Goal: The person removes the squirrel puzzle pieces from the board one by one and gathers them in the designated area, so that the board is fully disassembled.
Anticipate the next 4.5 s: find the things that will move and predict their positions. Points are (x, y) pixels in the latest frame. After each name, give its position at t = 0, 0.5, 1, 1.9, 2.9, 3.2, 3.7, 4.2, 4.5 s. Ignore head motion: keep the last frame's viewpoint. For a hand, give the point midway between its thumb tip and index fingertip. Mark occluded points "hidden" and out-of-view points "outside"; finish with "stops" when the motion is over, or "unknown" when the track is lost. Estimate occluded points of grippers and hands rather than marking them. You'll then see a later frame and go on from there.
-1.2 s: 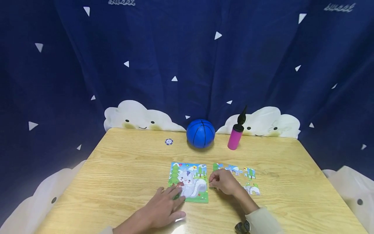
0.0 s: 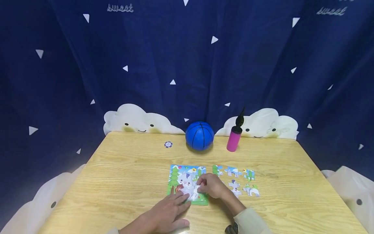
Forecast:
green corner puzzle piece with white squirrel tail: (201, 198) (201, 198) (212, 197) (249, 207) (259, 209) stops
left hand: (191, 211) (192, 211) (193, 211) (193, 211) (193, 211) (193, 210) (189, 210) (182, 210) (182, 210)
right hand: (199, 188) (201, 185) (213, 186) (248, 195) (256, 193) (242, 187) (209, 185) (193, 190) (192, 192)

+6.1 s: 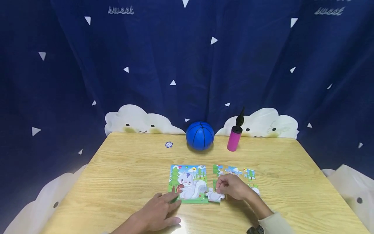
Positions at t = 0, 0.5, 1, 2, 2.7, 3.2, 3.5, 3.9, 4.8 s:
puzzle piece with white squirrel body: (214, 196) (232, 200) (240, 207) stops
green corner puzzle piece with tree trunk: (172, 190) (172, 190) (172, 190) (172, 190) (172, 190) (174, 194) (173, 194) (176, 192) (215, 199)
right hand: (218, 190) (236, 193) (243, 201) (222, 188) (185, 185) (178, 188) (177, 187) (182, 183) (217, 190)

